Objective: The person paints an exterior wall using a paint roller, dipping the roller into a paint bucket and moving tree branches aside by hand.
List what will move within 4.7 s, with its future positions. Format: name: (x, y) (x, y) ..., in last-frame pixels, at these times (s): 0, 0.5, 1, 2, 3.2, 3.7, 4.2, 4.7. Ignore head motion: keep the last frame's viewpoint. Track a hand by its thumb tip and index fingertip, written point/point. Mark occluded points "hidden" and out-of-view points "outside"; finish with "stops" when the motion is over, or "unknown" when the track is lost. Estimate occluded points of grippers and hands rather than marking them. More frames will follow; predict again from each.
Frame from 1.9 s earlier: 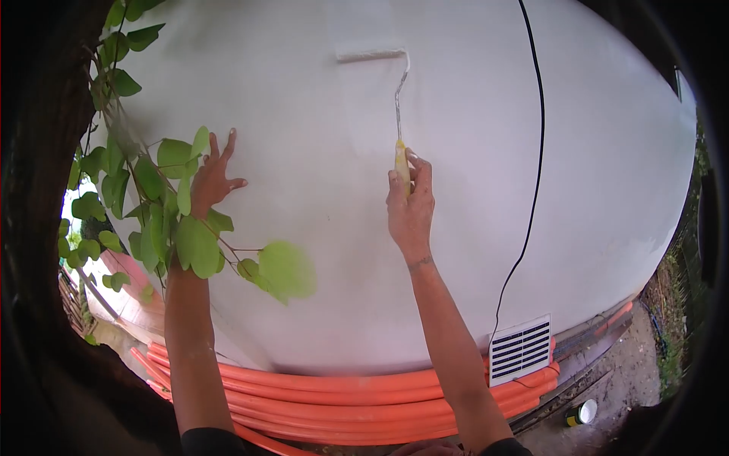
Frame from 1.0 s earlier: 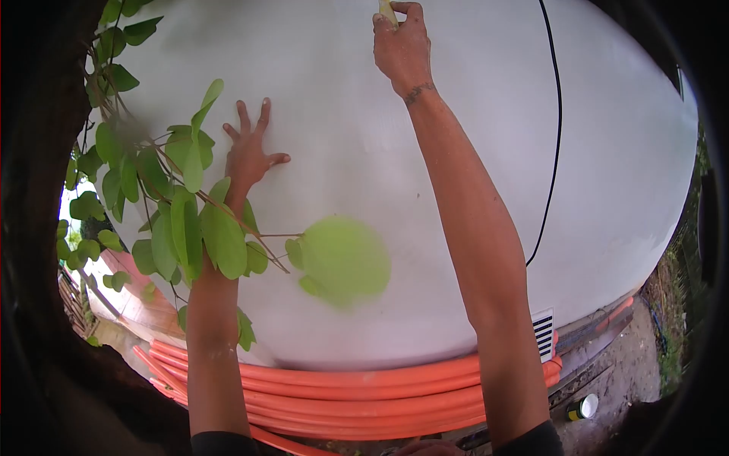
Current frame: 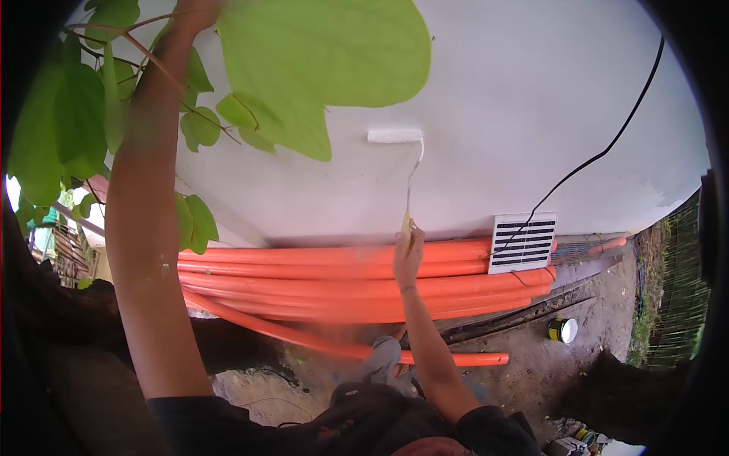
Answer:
small paint roller with yellow handle: (409, 185) (408, 211) (450, 154) (475, 39) (470, 106) (434, 121) hidden (407, 21)
right hand: (400, 233)/(409, 224) (404, 255)/(411, 245) (445, 213)/(451, 203) (466, 111)/(474, 97) (461, 173)/(468, 160) (423, 185)/(432, 173) outside (400, 101)/(414, 85)

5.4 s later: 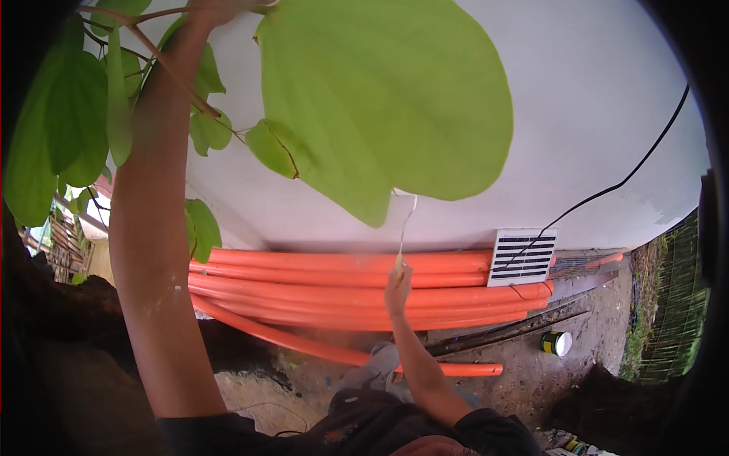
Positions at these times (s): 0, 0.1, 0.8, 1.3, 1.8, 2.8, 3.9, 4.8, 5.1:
small paint roller with yellow handle: (403, 230) (404, 232) outside hidden (497, 39) hidden (472, 159) (448, 202) (450, 234)
right hand: (394, 269)/(401, 261) (394, 270)/(401, 263) (426, 78)/(440, 65) unknown

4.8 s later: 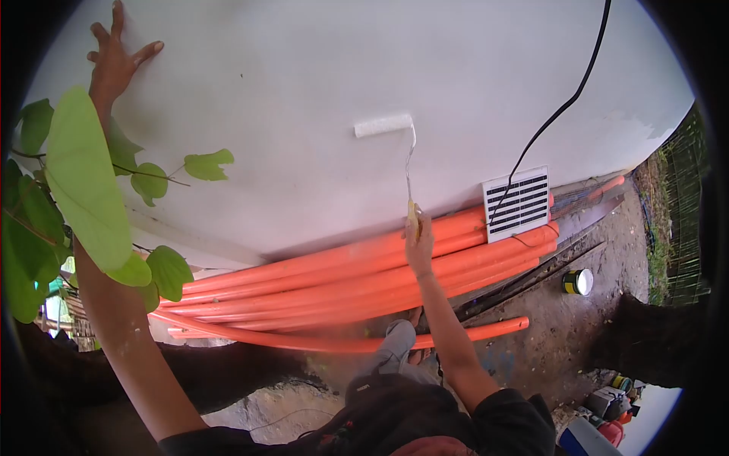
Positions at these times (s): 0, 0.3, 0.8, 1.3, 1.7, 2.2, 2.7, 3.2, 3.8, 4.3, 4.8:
small paint roller with yellow handle: (408, 171) (423, 202) (446, 173) (443, 125) (443, 74) (463, 18) (374, 93) outside hidden (397, 25) hidden
left hand: (157, 35)/(119, 2) (157, 34)/(120, 2) (153, 34)/(120, 0) (151, 38)/(118, 1) (152, 39)/(118, 0) (153, 40)/(116, 0) (152, 41)/(116, 1) (151, 44)/(114, 3) (150, 47)/(116, 2) stops
right hand: (409, 218)/(412, 207) (423, 244)/(426, 237) (451, 211)/(453, 200) (444, 180)/(447, 167) (443, 141)/(448, 125) (439, 79)/(445, 66) (360, 164)/(375, 143) (429, 27)/(435, 25) outside (403, 100)/(411, 80) outside

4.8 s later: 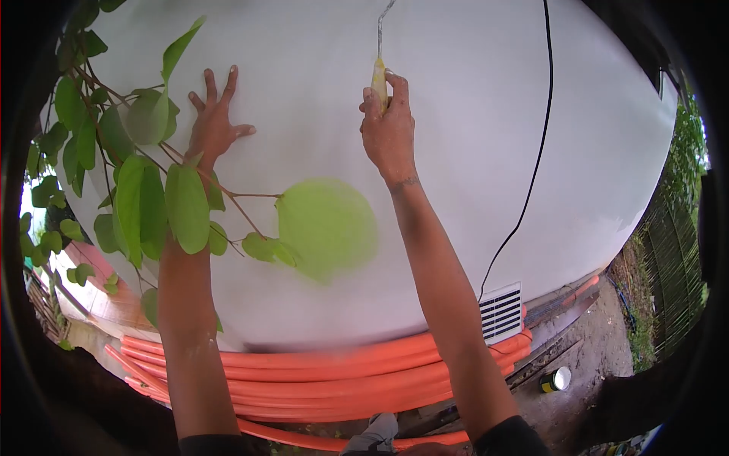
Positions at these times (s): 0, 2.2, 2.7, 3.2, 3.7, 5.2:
small paint roller with yellow handle: (379, 43) (357, 238) (361, 256) (347, 251) (332, 246) outside
right hand: (370, 96)/(382, 83) (349, 276)/(360, 259) (357, 302)/(364, 289) unknown

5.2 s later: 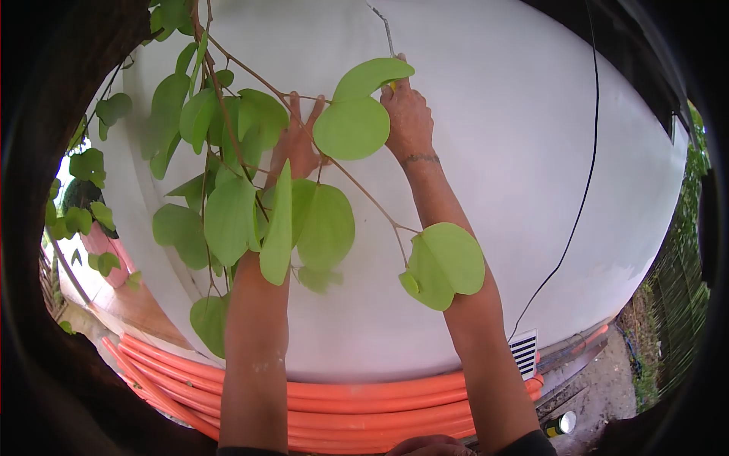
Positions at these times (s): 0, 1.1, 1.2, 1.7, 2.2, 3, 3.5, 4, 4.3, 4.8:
small paint roller with yellow handle: (388, 36) (392, 14) (389, 30) (405, 88) (425, 374) outside outside outside hidden hidden
left hand: (331, 161)/(321, 98) (327, 161)/(329, 97) (328, 161)/(328, 96) (322, 159)/(325, 97) (303, 145)/(318, 95) (308, 150)/(302, 114) (423, 339)/(412, 325) (418, 442)/(414, 447) outside outside
right hand: (384, 89)/(402, 59) (384, 63)/(405, 34) (380, 79)/(401, 47) (401, 148)/(422, 112) (431, 416)/(434, 402) outside outside outside outside unknown

